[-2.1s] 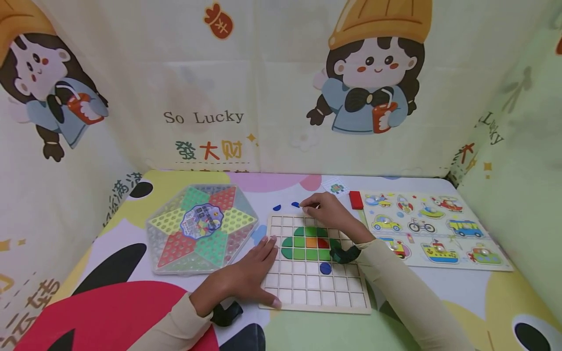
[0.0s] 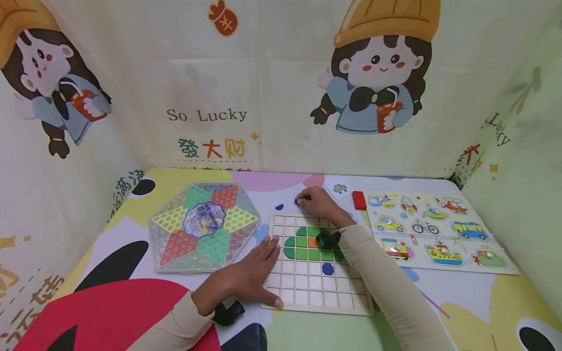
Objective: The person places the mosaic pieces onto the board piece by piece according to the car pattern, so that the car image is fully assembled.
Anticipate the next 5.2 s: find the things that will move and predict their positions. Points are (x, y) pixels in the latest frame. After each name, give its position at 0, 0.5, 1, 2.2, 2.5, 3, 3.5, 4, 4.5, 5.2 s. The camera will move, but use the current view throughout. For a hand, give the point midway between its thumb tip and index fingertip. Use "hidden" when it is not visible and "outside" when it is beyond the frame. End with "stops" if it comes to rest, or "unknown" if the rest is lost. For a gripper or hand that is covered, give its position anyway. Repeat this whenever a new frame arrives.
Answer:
blue semicircle mosaic piece: (299, 202) (302, 197) (313, 200) (308, 231) (308, 241) (303, 255) (302, 262) (299, 268) stops
right hand: (297, 202) (300, 196) (309, 200) (304, 231) (304, 242) (300, 257) (299, 266) (297, 271) (298, 271) (296, 256)

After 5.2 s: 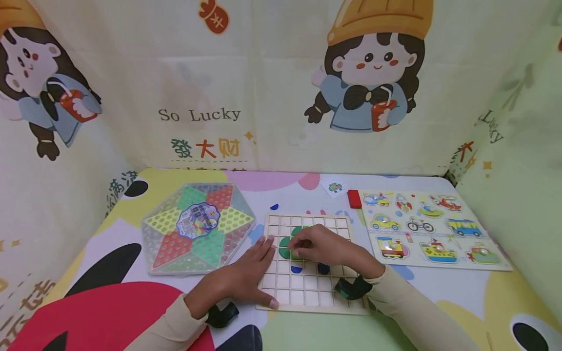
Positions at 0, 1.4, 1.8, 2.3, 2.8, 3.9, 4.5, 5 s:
blue semicircle mosaic piece: (274, 207) (274, 207) (274, 207) (274, 206) (275, 204) (291, 197) (297, 198) (303, 206)
right hand: (291, 256) (276, 204) (274, 205) (270, 208) (273, 208) (285, 201) (292, 203) (295, 210)

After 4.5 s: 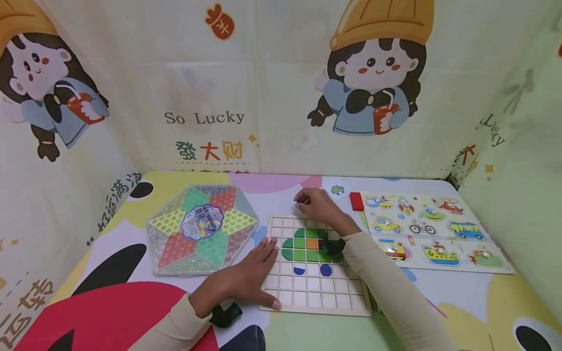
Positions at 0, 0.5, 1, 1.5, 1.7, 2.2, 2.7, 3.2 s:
blue semicircle mosaic piece: (300, 200) (305, 207) (299, 219) (299, 230) (299, 235) (300, 245) (299, 258) (298, 266)
right hand: (295, 205) (298, 211) (295, 223) (297, 233) (296, 237) (298, 252) (298, 264) (295, 269)

